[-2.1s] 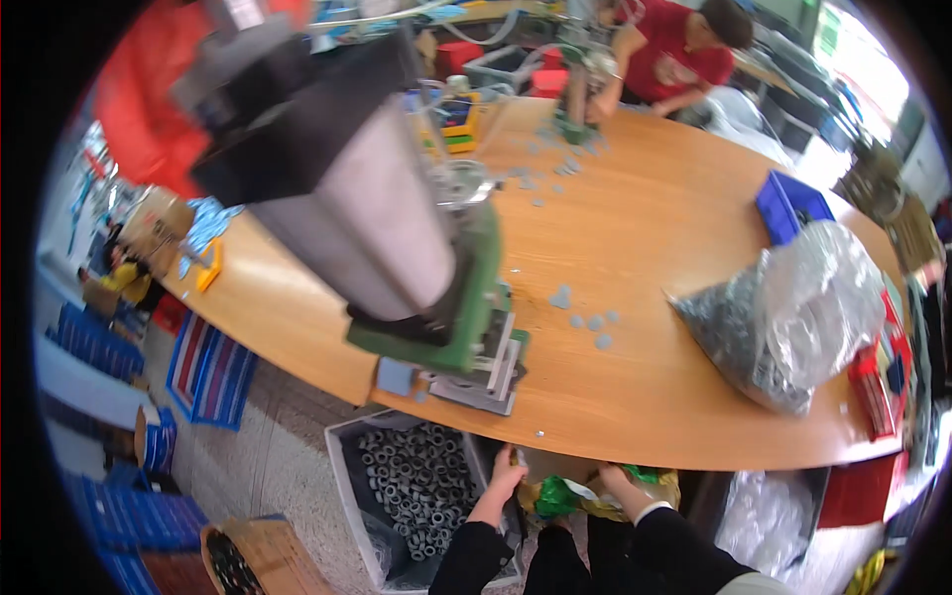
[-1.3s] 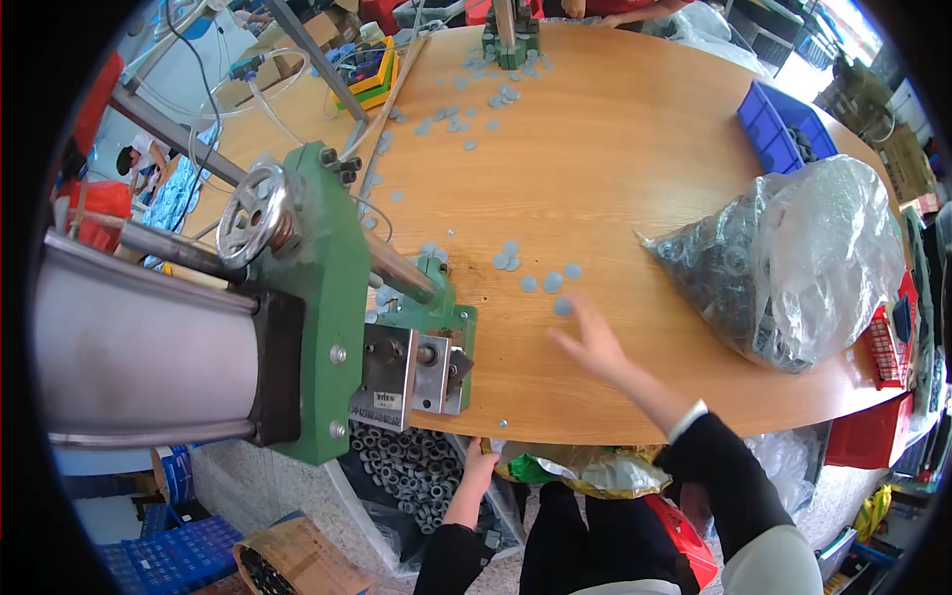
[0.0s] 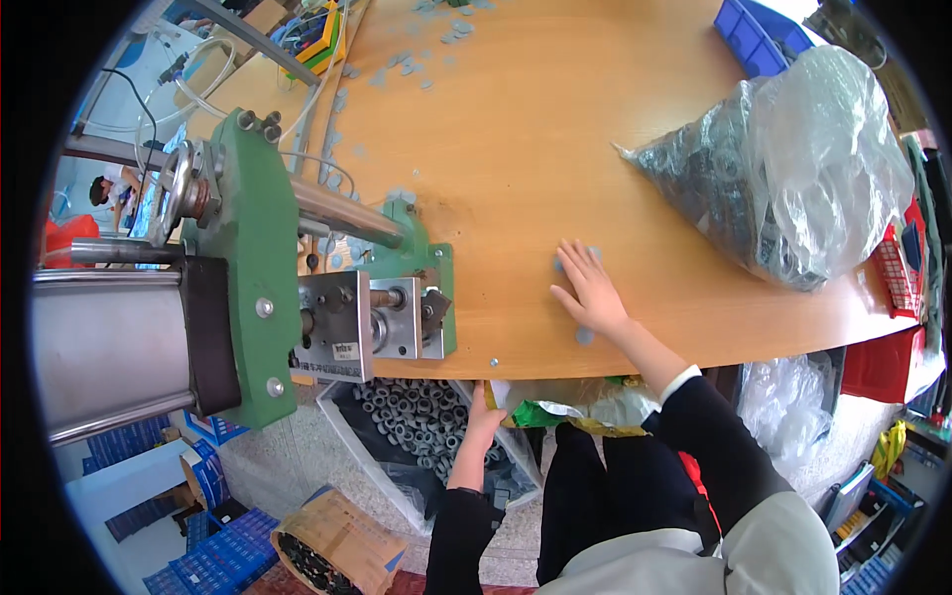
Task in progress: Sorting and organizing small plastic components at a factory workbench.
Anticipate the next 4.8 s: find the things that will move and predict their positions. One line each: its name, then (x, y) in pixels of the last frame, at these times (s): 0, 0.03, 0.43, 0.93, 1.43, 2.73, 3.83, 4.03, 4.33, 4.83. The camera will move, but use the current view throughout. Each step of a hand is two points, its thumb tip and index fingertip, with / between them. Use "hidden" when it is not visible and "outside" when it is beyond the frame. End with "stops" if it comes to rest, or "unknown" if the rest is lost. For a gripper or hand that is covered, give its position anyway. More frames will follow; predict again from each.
yellow and green woven sack: (577, 406) (578, 408) (605, 401) (591, 406) (606, 418) (624, 416) (616, 412) (619, 413) (618, 421) (617, 422)
handful of grey plastic discs: (580, 265) (580, 266) (570, 375) hidden hidden hidden hidden hidden hidden hidden
grey plastic disc: hidden hidden hidden hidden hidden (536, 347) (536, 347) (536, 347) (530, 389) hidden
small cluster of grey plastic discs: hidden hidden hidden hidden hidden (454, 202) (489, 200) stops
left hand: (504, 414)/(486, 377) (505, 415)/(486, 376) (506, 416)/(484, 377) (509, 414)/(486, 377) (511, 424)/(494, 392) (518, 416)/(505, 391) (522, 419)/(498, 385) stops
right hand: (561, 292)/(568, 256) (560, 293)/(566, 256) (555, 413)/(548, 383) (550, 383)/(544, 376) (428, 200)/(400, 187) (474, 209)/(465, 211) (467, 235)/(445, 210) (516, 297)/(491, 271) (546, 398)/(522, 379) (558, 415)/(529, 408)

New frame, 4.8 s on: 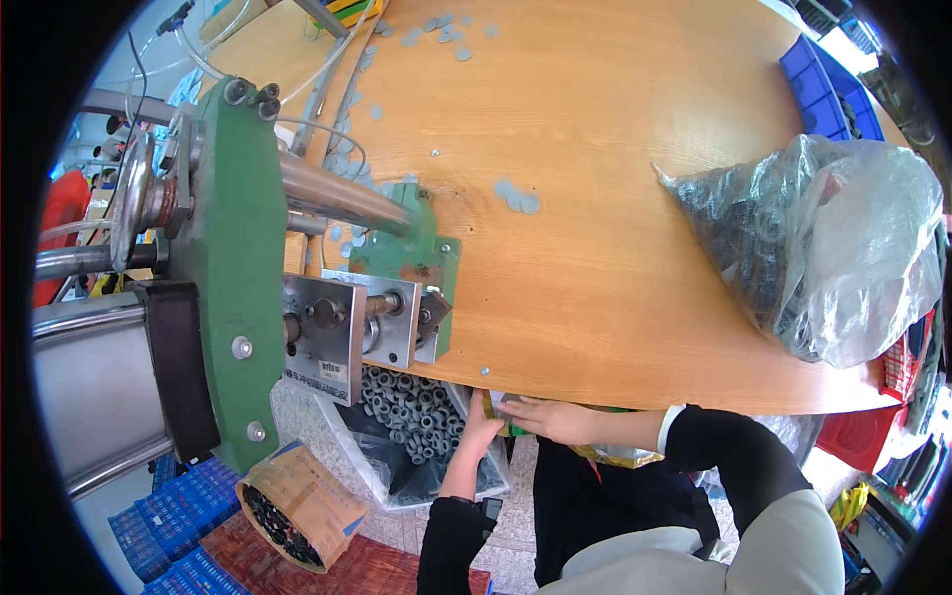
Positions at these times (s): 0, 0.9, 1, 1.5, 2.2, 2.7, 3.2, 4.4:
yellow and green woven sack: (595, 442) (583, 423) (585, 421) (587, 419) (556, 418) (552, 427) (542, 431) (508, 410)
left hand: (502, 422)/(484, 381) (503, 428)/(482, 382) (505, 430)/(484, 383) (504, 427)/(485, 382) (514, 426)/(469, 398) (521, 425)/(479, 394) (514, 435)/(474, 403) (497, 422)/(461, 385)
right hand: (538, 428)/(511, 418) (540, 433)/(527, 424) (543, 431)/(530, 423) (538, 422)/(541, 418) (568, 469)/(545, 469) (364, 349)/(347, 331) (374, 338)/(374, 335) (318, 212)/(326, 207)

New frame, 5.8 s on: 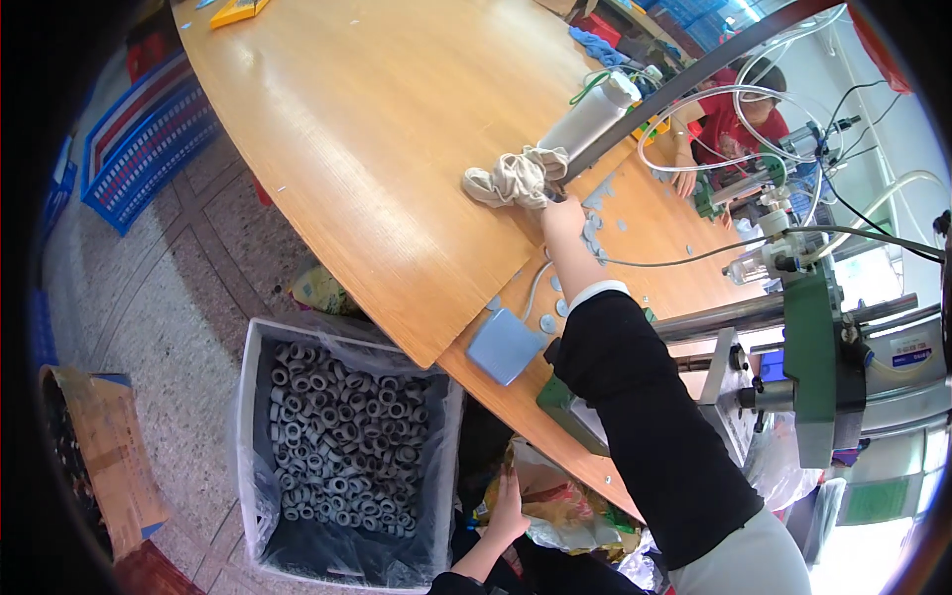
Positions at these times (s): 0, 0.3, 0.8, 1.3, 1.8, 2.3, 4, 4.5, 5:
right hand: (542, 195)/(560, 200) (574, 189)/(583, 192) (555, 212)/(561, 207) (553, 200)/(557, 192) (540, 202)/(541, 194) (546, 199)/(546, 195) (650, 594)/(662, 581) outside outside

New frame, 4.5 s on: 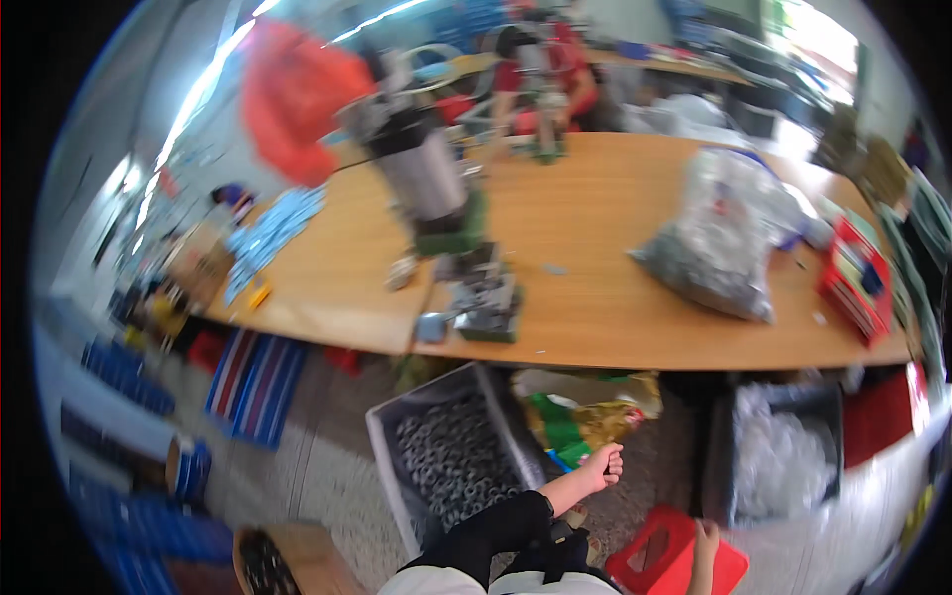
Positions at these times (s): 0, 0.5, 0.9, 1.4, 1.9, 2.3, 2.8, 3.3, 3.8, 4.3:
off-white work gloves: (402, 271) (402, 271) (402, 271) (393, 274) (392, 259) (379, 279) hidden hidden hidden hidden
left hand: (622, 445)/(607, 457) (457, 505)/(461, 508) (398, 534)/(394, 541) (465, 592)/(468, 594) (483, 579)/(484, 585) outside (449, 449)/(455, 439) (656, 537)/(646, 530) (649, 589)/(648, 582) outside/(749, 594)
right hand: (697, 523)/(703, 518) (668, 557)/(671, 556) (484, 436)/(486, 431) (403, 293)/(400, 286) (406, 255)/(403, 253) (494, 410)/(490, 401) outside outside outside outside

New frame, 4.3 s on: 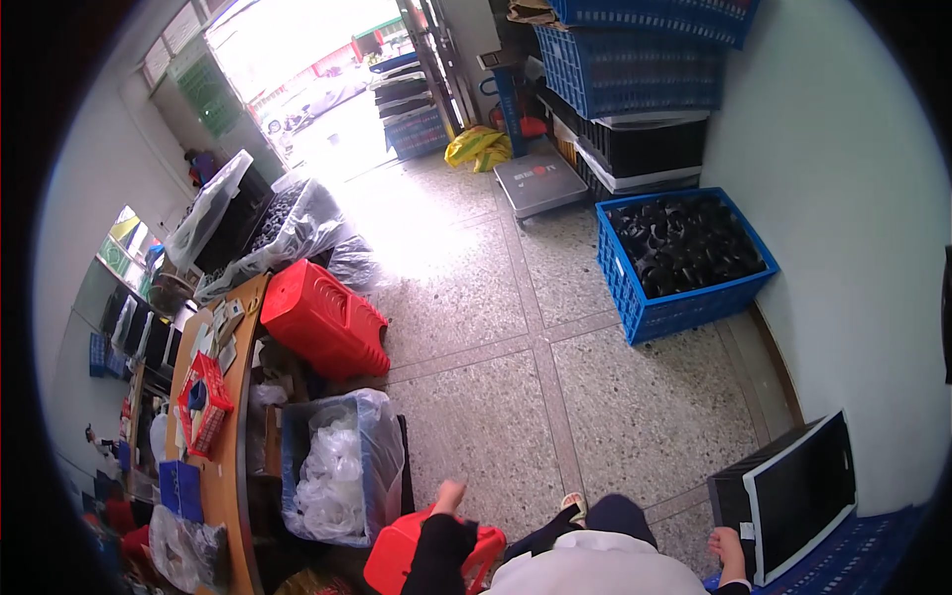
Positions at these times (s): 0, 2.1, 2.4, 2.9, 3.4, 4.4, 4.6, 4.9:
bright yellow printed sack: (478, 147) (478, 147) (478, 147) (479, 136) (462, 105) (458, 104) (449, 118) hidden
left hand: (463, 485)/(457, 487) (444, 221)/(444, 221) (420, 212)/(419, 212) (433, 176)/(430, 177) (483, 123)/(484, 124) (428, 180)/(429, 184) (446, 192)/(449, 196) (523, 206)/(526, 208)
right hand: (716, 531)/(715, 530) (524, 141)/(524, 143) (480, 148)/(483, 151) (478, 159)/(480, 160) (479, 103)/(481, 100) (464, 122)/(465, 124) (448, 143)/(449, 145) (421, 169)/(422, 171)

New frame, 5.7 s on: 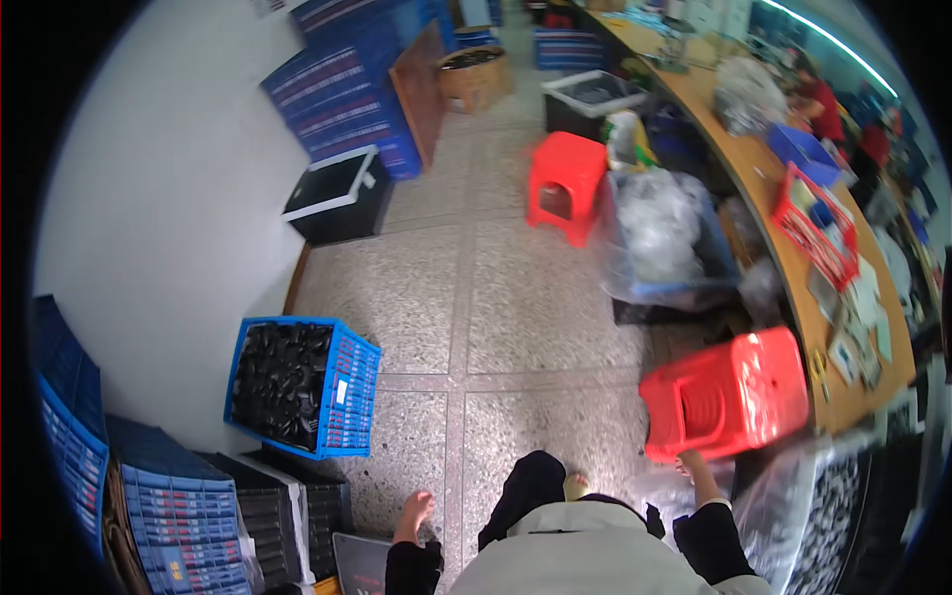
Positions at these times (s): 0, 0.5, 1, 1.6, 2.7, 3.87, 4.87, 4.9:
yellow and green woven sack: (628, 141) (628, 141) (628, 141) (628, 141) (642, 149) (662, 106) (652, 121) (652, 120)
left hand: (433, 492)/(436, 495) (407, 401)/(409, 407) (417, 251)/(417, 256) (430, 166)/(429, 170) (529, 94)/(528, 96) (655, 94)/(657, 96) (660, 113)/(663, 117) (659, 113)/(663, 117)
right hand: (681, 458)/(680, 458) (641, 318)/(640, 321) (630, 280)/(627, 287) (580, 166)/(582, 172) (626, 140)/(629, 158) (663, 89)/(667, 95) (715, 122)/(722, 127) (712, 121)/(720, 125)

